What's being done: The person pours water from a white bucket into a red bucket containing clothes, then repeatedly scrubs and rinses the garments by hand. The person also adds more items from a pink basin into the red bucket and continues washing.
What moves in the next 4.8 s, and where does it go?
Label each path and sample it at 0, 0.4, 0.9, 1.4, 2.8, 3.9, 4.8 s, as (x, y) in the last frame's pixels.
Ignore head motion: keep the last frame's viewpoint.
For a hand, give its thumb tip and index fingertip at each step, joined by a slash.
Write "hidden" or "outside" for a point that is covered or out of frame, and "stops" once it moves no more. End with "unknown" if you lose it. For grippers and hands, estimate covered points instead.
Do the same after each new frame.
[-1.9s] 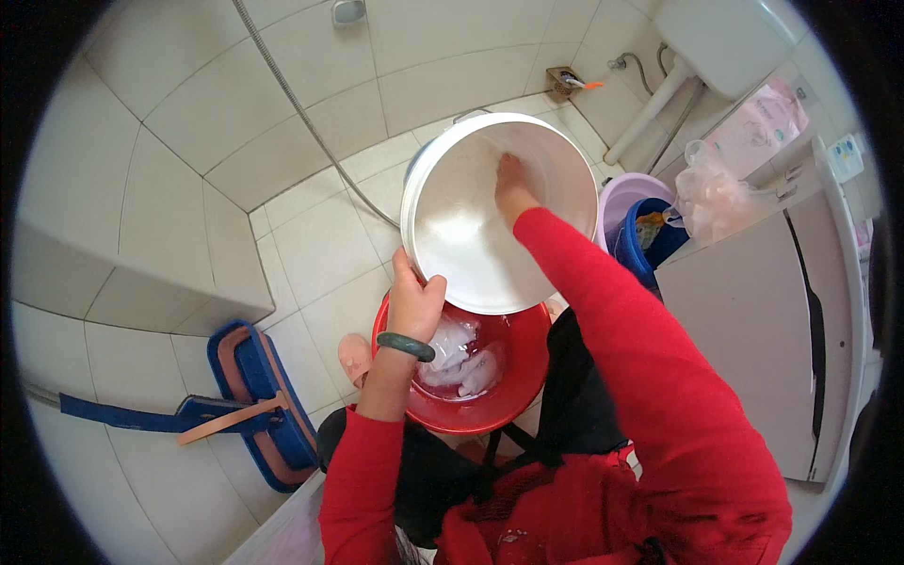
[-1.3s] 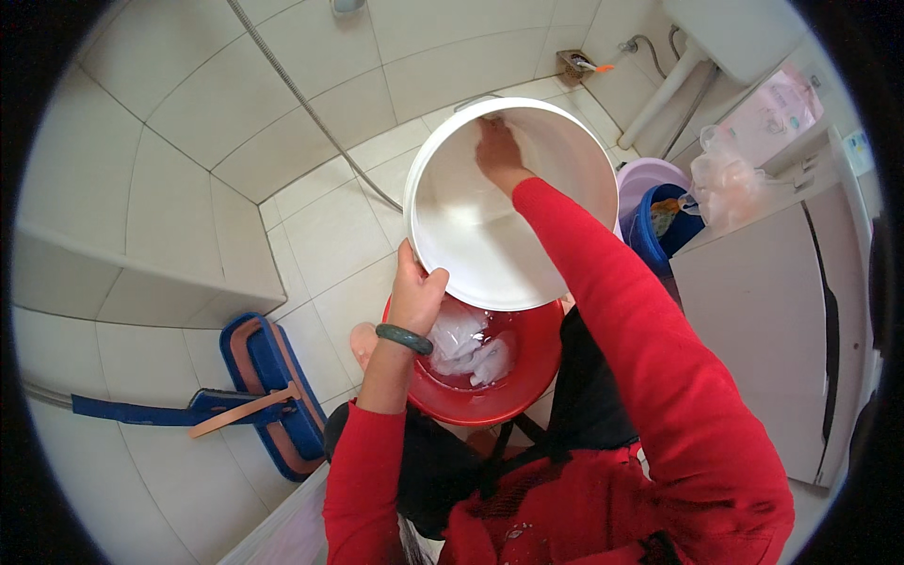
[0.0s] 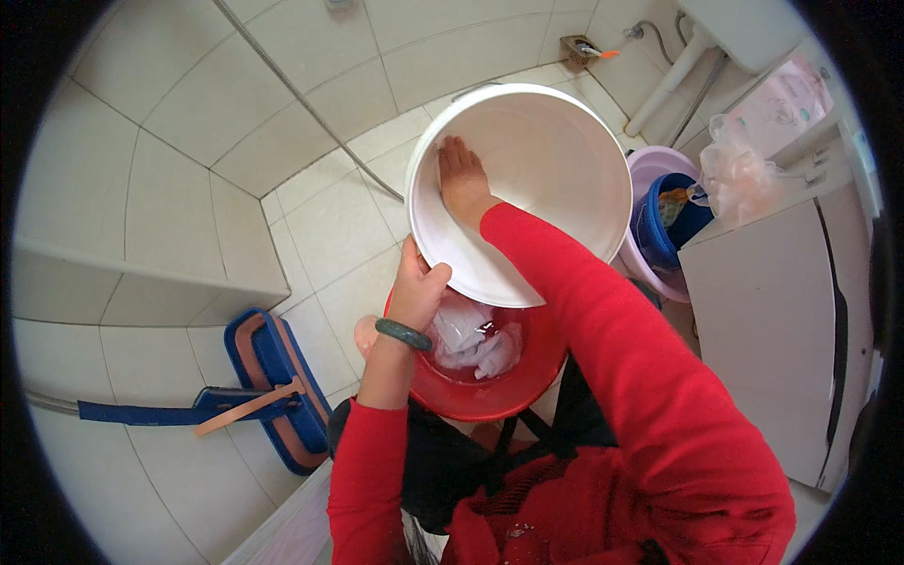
white plastic bucket with blue label: (516, 194) (508, 180) (517, 184) (533, 195) (537, 195) (555, 203) (558, 206)
left hand: (447, 267)/(436, 230) (451, 253)/(436, 224) (456, 256)/(446, 231) (469, 258)/(448, 227) (468, 258)/(454, 233) (480, 261)/(469, 241) (487, 264)/(472, 245)
right hand: (444, 177)/(440, 153) (487, 234)/(487, 232) (515, 167)/(519, 165) (551, 181)/(540, 152) (504, 188)/(496, 156) (498, 189)/(494, 160) (511, 204)/(529, 180)

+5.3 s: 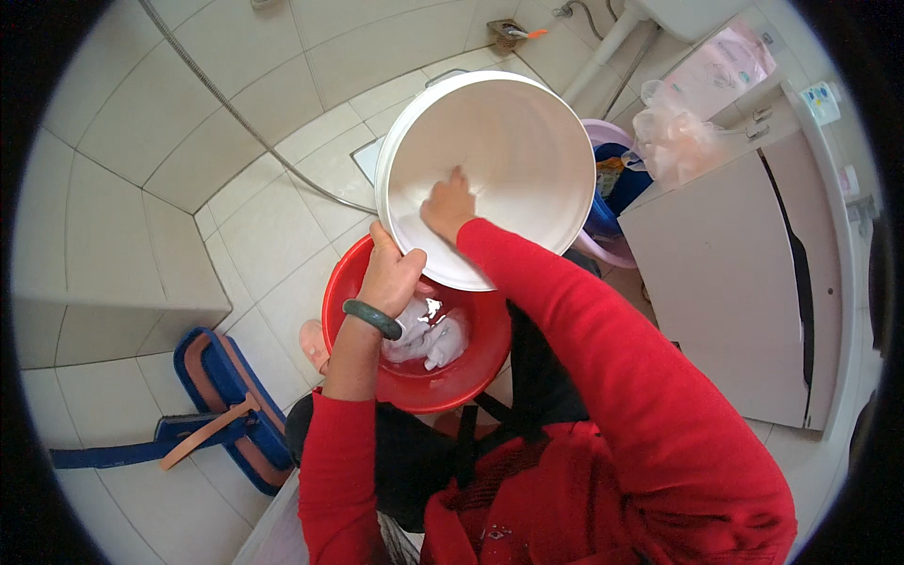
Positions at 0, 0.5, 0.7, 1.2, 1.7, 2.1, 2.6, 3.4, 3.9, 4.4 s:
white plastic bucket with blue label: (484, 181) (483, 177) (483, 180) (487, 180) (462, 165) (480, 176) (484, 180) (486, 180) (488, 181) (486, 173)
right hand: (430, 204)/(443, 186) (423, 181)/(434, 160) (434, 149)/(432, 119) (435, 209)/(445, 213) (388, 186)/(380, 165) (460, 134)/(448, 107) (441, 213)/(449, 211) (419, 204)/(423, 205) (434, 214)/(440, 211) (464, 179)/(468, 176)

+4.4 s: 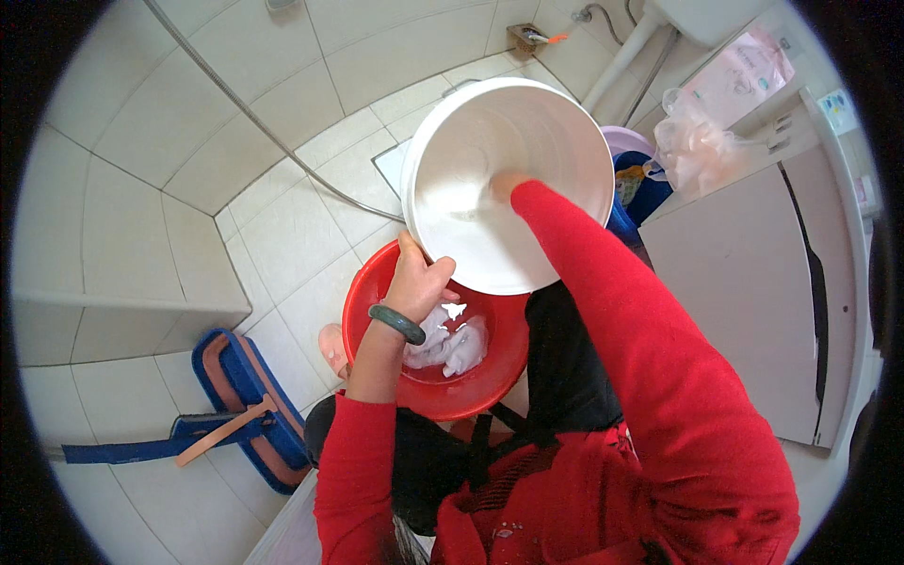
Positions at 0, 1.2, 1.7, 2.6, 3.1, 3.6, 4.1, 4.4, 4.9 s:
white plastic bucket with blue label: (507, 185) (183, 144) (154, 82) hidden hidden hidden hidden (129, 45) (149, 67)
left hand: (448, 256)/(428, 232) (148, 226)/(163, 215) (86, 168)/(105, 157) unknown
right hand: (485, 187)/(489, 184) (210, 4)/(209, 13) unknown

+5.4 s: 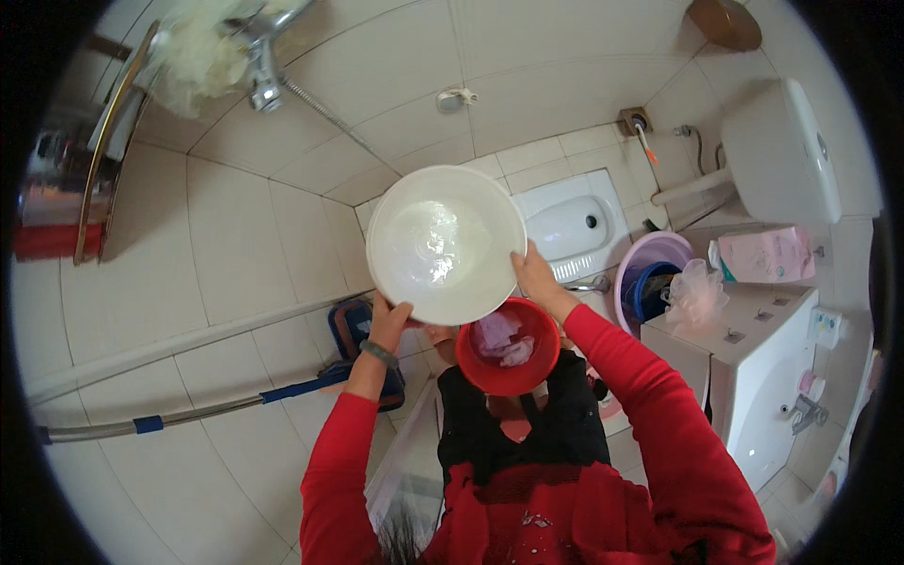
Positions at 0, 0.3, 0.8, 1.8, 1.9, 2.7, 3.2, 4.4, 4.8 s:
white plastic bucket with blue label: (446, 246) (510, 239) (521, 258) (515, 260) (515, 261) (499, 261) (507, 269) (489, 293) (497, 296)
left hand: (411, 301)/(401, 282) (467, 273)/(456, 269) (502, 257)/(495, 260) (480, 288)/(474, 275) (480, 288)/(474, 276) (465, 294)/(462, 279) (493, 313)/(474, 300) (491, 304)/(477, 296) (490, 303)/(476, 292)
right hand: (513, 250)/(521, 238) (564, 257)/(563, 250) (561, 282)/(555, 279) (551, 287)/(556, 273) (551, 286)/(557, 272) (540, 285)/(544, 272) (535, 303)/(537, 286) (476, 279)/(467, 279) (533, 277)/(529, 264)

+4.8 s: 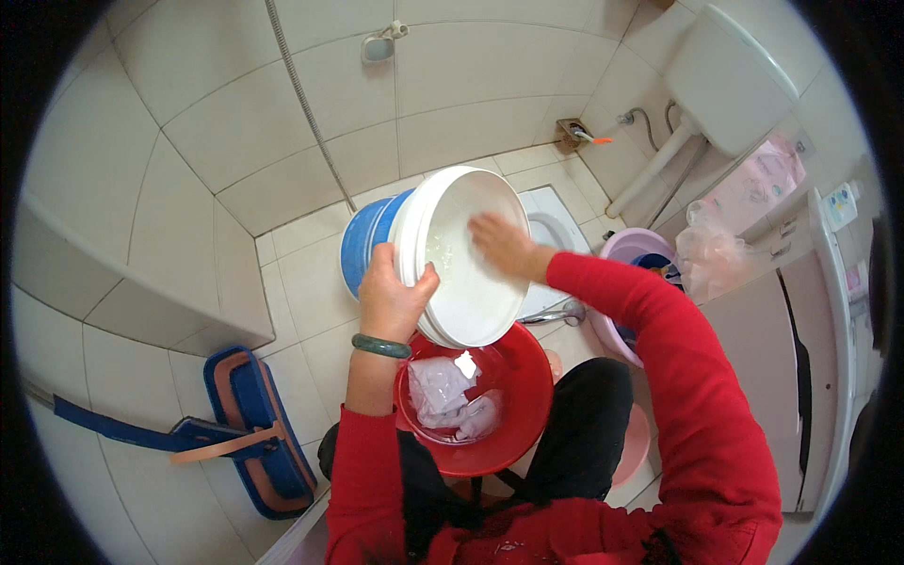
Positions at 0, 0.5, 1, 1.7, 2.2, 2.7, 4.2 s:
white plastic bucket with blue label: (441, 254) (451, 256) (427, 247) (412, 247) (431, 250) (471, 213) (346, 278)
left hand: (430, 266)/(402, 253) (444, 276)/(420, 255) (402, 257)/(378, 256) (370, 251)/(345, 239) (384, 270)/(365, 250) (393, 273)/(377, 254) (344, 278)/(324, 258)
right hand: (490, 271)/(482, 253) (444, 243)/(441, 237) (400, 297)/(396, 321) (434, 261)/(428, 259) (461, 212)/(455, 219) (546, 190)/(527, 189) (367, 338)/(366, 328)

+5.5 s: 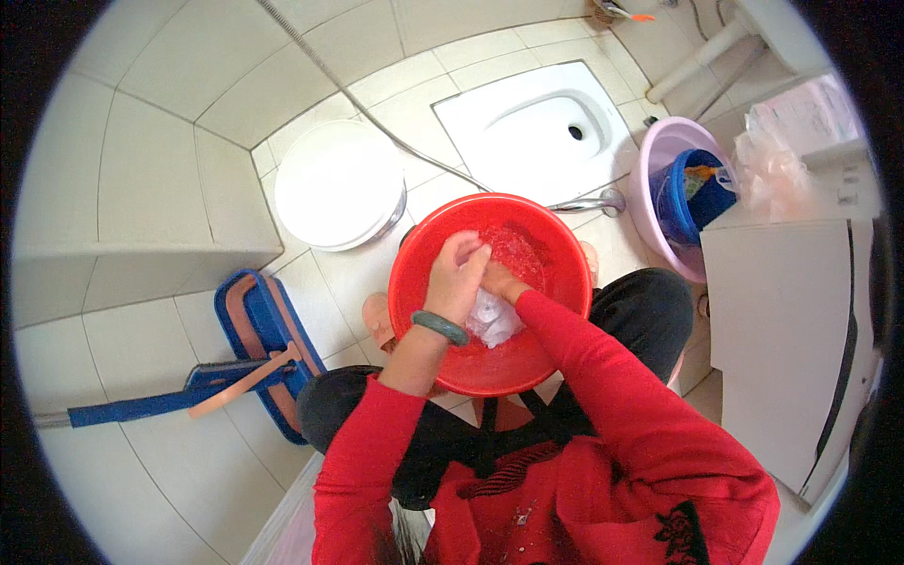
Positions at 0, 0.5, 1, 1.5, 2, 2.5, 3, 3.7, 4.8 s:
wet white garments: (492, 314) (454, 292) (465, 293) (465, 294) (460, 294) (490, 288) (473, 286) (488, 282) (480, 289)
left hand: (475, 247)/(467, 238) (452, 270)/(473, 269) (451, 268)/(464, 272) (447, 282)/(452, 287) (452, 264)/(473, 265) (472, 271)/(480, 268) (451, 283)/(471, 291) (471, 269)/(483, 263) (473, 280)/(483, 273)
right hand: (470, 274)/(467, 261) (456, 297)/(463, 286) (469, 274)/(477, 278) (474, 279)/(478, 265) (457, 278)/(466, 283) (484, 264)/(490, 268) (476, 281)/(477, 275) (490, 250)/(504, 259) (477, 278)/(479, 280)

